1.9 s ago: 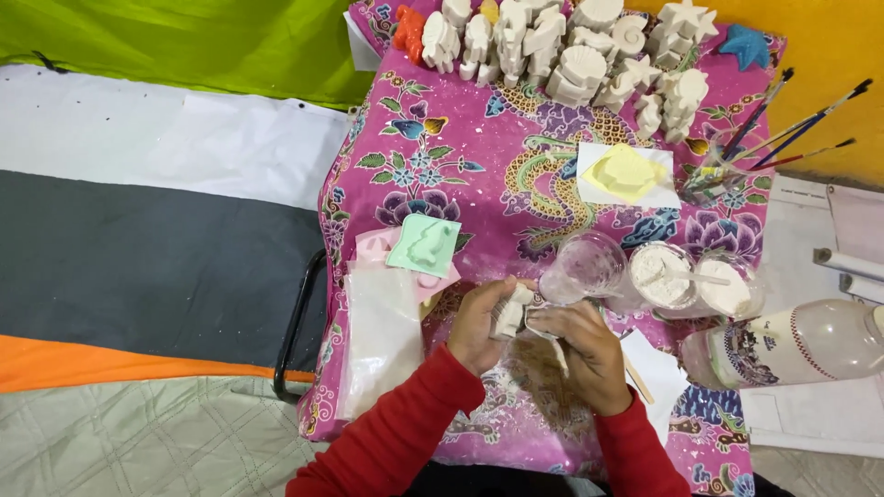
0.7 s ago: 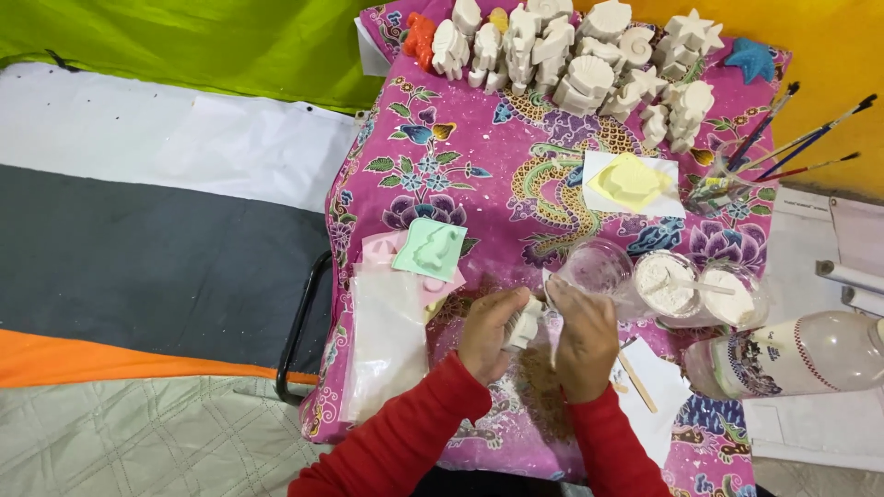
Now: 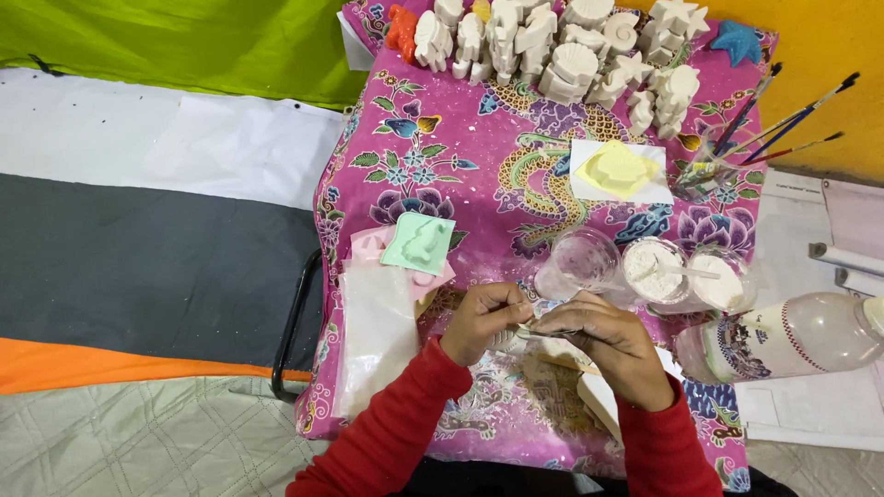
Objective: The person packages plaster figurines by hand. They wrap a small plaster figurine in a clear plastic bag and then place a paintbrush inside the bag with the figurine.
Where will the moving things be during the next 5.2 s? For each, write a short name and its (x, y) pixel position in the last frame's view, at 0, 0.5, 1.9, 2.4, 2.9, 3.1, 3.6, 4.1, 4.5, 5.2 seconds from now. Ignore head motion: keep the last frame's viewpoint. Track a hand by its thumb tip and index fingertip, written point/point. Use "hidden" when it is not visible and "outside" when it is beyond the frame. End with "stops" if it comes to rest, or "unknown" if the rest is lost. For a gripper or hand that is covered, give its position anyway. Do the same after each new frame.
small white plaster figurine: (510, 335) (508, 338) (492, 301) (487, 306) (488, 305) (487, 300) stops
small sheet of sandpaper: (551, 335) (549, 340) (514, 288) (509, 280) (509, 280) (515, 286) (515, 287) (511, 309) (510, 312) (500, 320)
left hand: (528, 305)/(511, 323) (532, 316)/(513, 330) (483, 258)/(496, 283) (482, 258)/(497, 278) (486, 258)/(495, 278) (479, 259)/(495, 279) (477, 265)/(491, 273) (474, 266)/(486, 273) (467, 266)/(480, 273) (461, 262)/(473, 282)
right hand: (564, 333)/(540, 331) (570, 336)/(545, 336) (513, 304)/(491, 292) (502, 298)/(488, 279) (506, 297)/(485, 278) (508, 304)/(492, 285) (505, 307)/(500, 284) (502, 322)/(493, 301) (505, 325)/(499, 304) (491, 333)/(476, 319)

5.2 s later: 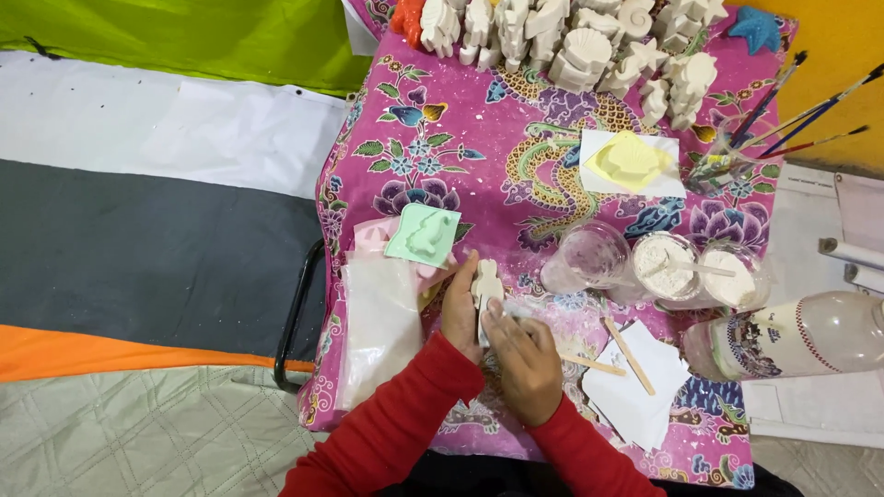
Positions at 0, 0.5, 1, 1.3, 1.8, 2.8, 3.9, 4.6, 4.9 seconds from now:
small sheet of sandpaper: (506, 316) (514, 284) (520, 291) (519, 329) (513, 283) (513, 301) (512, 315) (546, 289) (534, 291)
left hand: (466, 255)/(477, 276) (482, 256)/(494, 276) (483, 260)/(496, 282) (484, 262)/(497, 275) (492, 265)/(502, 279) (483, 254)/(498, 277) (481, 261)/(496, 274) (474, 264)/(497, 269) (469, 268)/(494, 277)
right hand: (496, 329)/(481, 315) (506, 298)/(489, 283) (507, 316)/(491, 293) (505, 349)/(500, 331) (499, 307)/(492, 283) (512, 317)/(493, 304) (502, 331)/(497, 315) (542, 309)/(533, 290) (532, 304)/(528, 283)

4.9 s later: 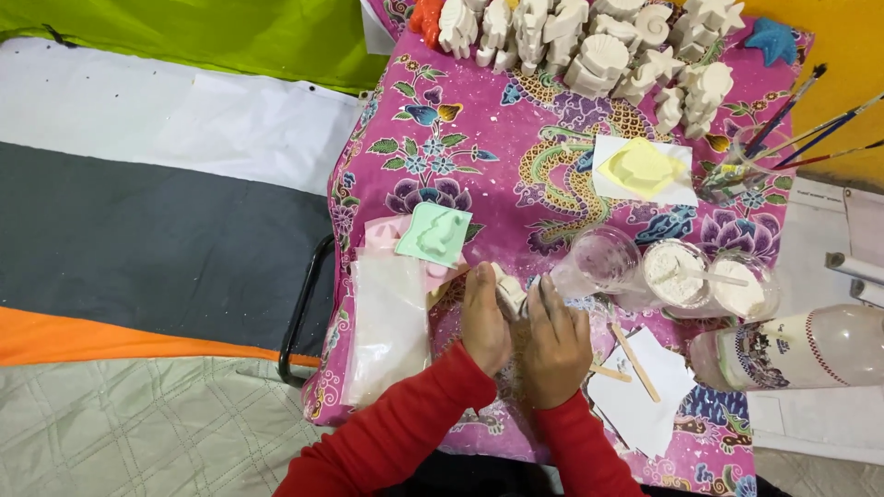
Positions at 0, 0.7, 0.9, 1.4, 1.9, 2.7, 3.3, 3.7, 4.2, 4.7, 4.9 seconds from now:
small white plaster figurine: (507, 291) (502, 287) (492, 285) (508, 294) (516, 295) (523, 299) (524, 296) (519, 290) (518, 293) (499, 291) (502, 297)
small sheet of sandpaper: (540, 293) (545, 290) (530, 298) (541, 291) (555, 289) (543, 285) (549, 277) (547, 289) (544, 305) (525, 309) (530, 326)
left hand: (476, 268)/(501, 278) (465, 261)/(487, 257) (454, 266)/(473, 256) (479, 265)/(499, 269) (501, 279)/(514, 272) (520, 301)/(528, 289) (525, 297)/(524, 279) (524, 291)/(520, 274) (509, 284)/(521, 276) (481, 267)/(510, 269) (487, 264)/(514, 273)
right hand: (538, 306)/(535, 285) (548, 306)/(537, 284) (530, 307)/(520, 291) (534, 300)/(531, 274) (570, 299)/(545, 275) (559, 301)/(533, 277) (563, 293)/(543, 258) (552, 316)/(541, 276) (552, 324)/(536, 287) (527, 329)/(515, 296) (542, 333)/(526, 304)

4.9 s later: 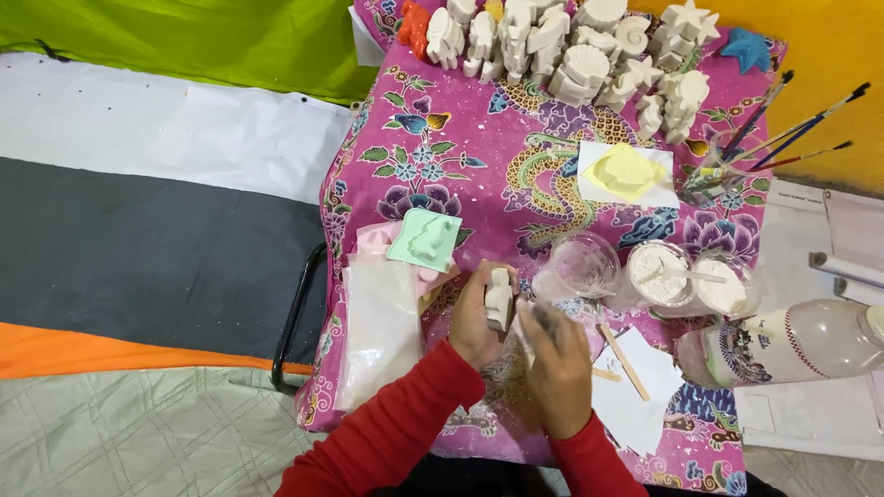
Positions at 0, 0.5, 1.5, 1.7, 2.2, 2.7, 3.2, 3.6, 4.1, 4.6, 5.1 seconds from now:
small white plaster figurine: (499, 298) (502, 301) (509, 300) (514, 296) (530, 306) (513, 346) (499, 350) (492, 347) (500, 341) (499, 325) (482, 307)
small sheet of sandpaper: (526, 326) (506, 348) (629, 352) hidden hidden hidden (598, 376) (598, 376) (598, 376) (598, 376) hidden
clear plastic bag: (381, 330) (381, 330) (381, 330) (381, 330) (381, 330) (376, 328) (369, 336) (370, 335) (372, 336) (366, 322) (404, 360)
left hand: (484, 265)/(510, 275) (492, 265)/(507, 271) (497, 266)/(519, 272) (495, 267)/(517, 267) (523, 294)/(513, 271) (359, 291)/(326, 281) (343, 293)/(333, 287) (342, 292)/(323, 260) (342, 294)/(337, 286) (373, 313)/(342, 304) (403, 343)/(361, 329)
right hand: (539, 333)/(523, 305) (497, 354)/(498, 333) (633, 370)/(640, 342) (585, 349)/(590, 326) (529, 331)/(554, 295) (528, 362)/(538, 327) (515, 363)/(522, 329) (507, 360)/(513, 325) (516, 352)/(522, 320) (512, 342)/(509, 308) (481, 343)/(488, 296)

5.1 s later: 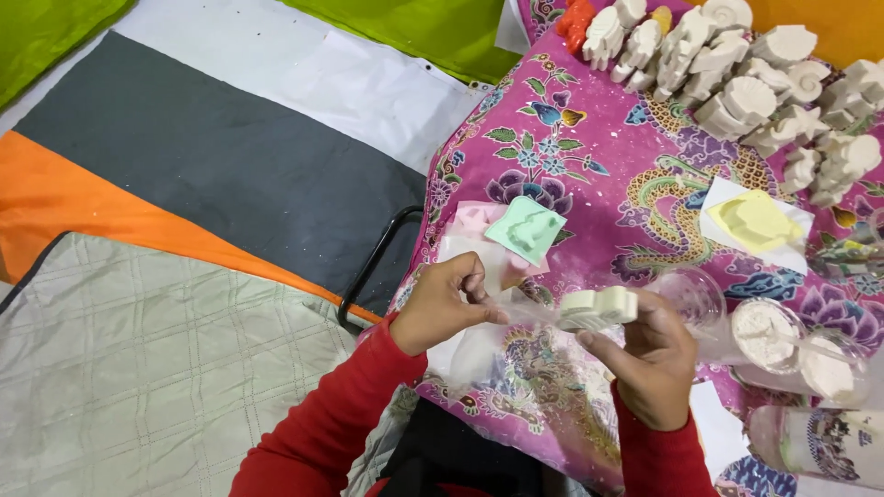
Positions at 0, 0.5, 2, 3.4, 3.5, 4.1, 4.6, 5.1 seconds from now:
small white plaster figurine: (597, 308) (579, 314) (564, 341) (589, 359) (589, 353) (600, 348) (646, 330) (697, 306)
clear plastic bag: (504, 334) (505, 358) (520, 363) (541, 355) (542, 355) (552, 357) (578, 348) (614, 316)
left hand: (498, 319)/(467, 293) (519, 335)/(495, 306) (537, 304)/(531, 301) (547, 322)/(545, 317) (552, 325)/(549, 319) (559, 334)/(563, 326) (603, 331)/(608, 318) (646, 293)/(651, 276)
right hand: (584, 343)/(608, 299) (567, 349)/(587, 303) (566, 376)/(575, 312) (593, 377)/(572, 343) (597, 375)/(575, 336) (610, 364)/(601, 330) (641, 355)/(645, 316) (692, 333)/(705, 288)

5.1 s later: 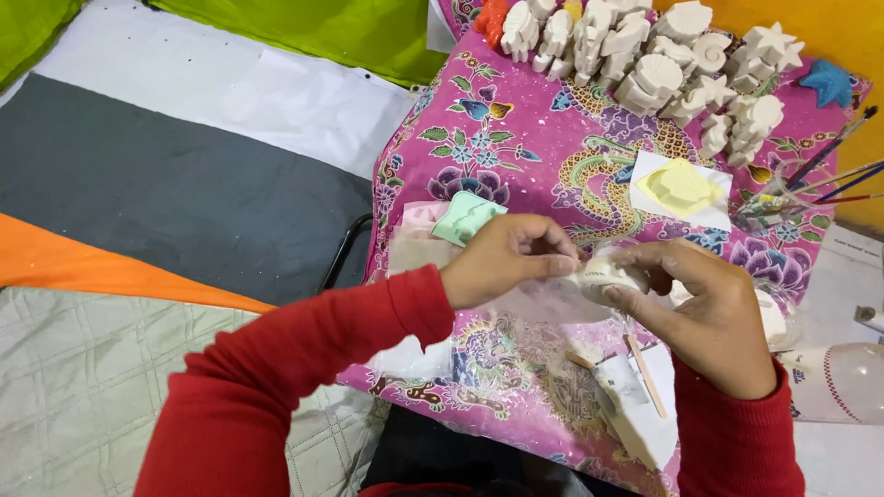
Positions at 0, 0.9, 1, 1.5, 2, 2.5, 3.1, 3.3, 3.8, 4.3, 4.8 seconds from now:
small white plaster figurine: (613, 279) (599, 329) (599, 330) (585, 341) (581, 326) (571, 345) (562, 365) (562, 373) (574, 358) (587, 356) (578, 358)
clear plastic bag: (546, 298) (550, 374) (547, 375) (546, 393) (554, 400) (575, 411) (578, 416) (577, 419) (568, 401) (557, 375) (539, 372)
left hand: (570, 273)/(573, 257) (575, 301)/(572, 305) (576, 302)/(573, 304) (576, 304)/(576, 310) (568, 319)/(565, 304) (559, 351)/(573, 322) (555, 372)/(573, 348) (554, 379)/(575, 361) (555, 359)/(572, 346) (560, 352)/(565, 338) (566, 334)/(576, 325)
right hand: (612, 304)/(617, 261) (615, 325)/(610, 312) (614, 327)/(614, 313) (604, 334)/(608, 314) (590, 357)/(613, 331) (595, 360)/(599, 332) (590, 362)/(591, 360) (586, 366)/(585, 366) (570, 378)/(584, 334) (592, 379)/(597, 344) (595, 376)/(595, 349)

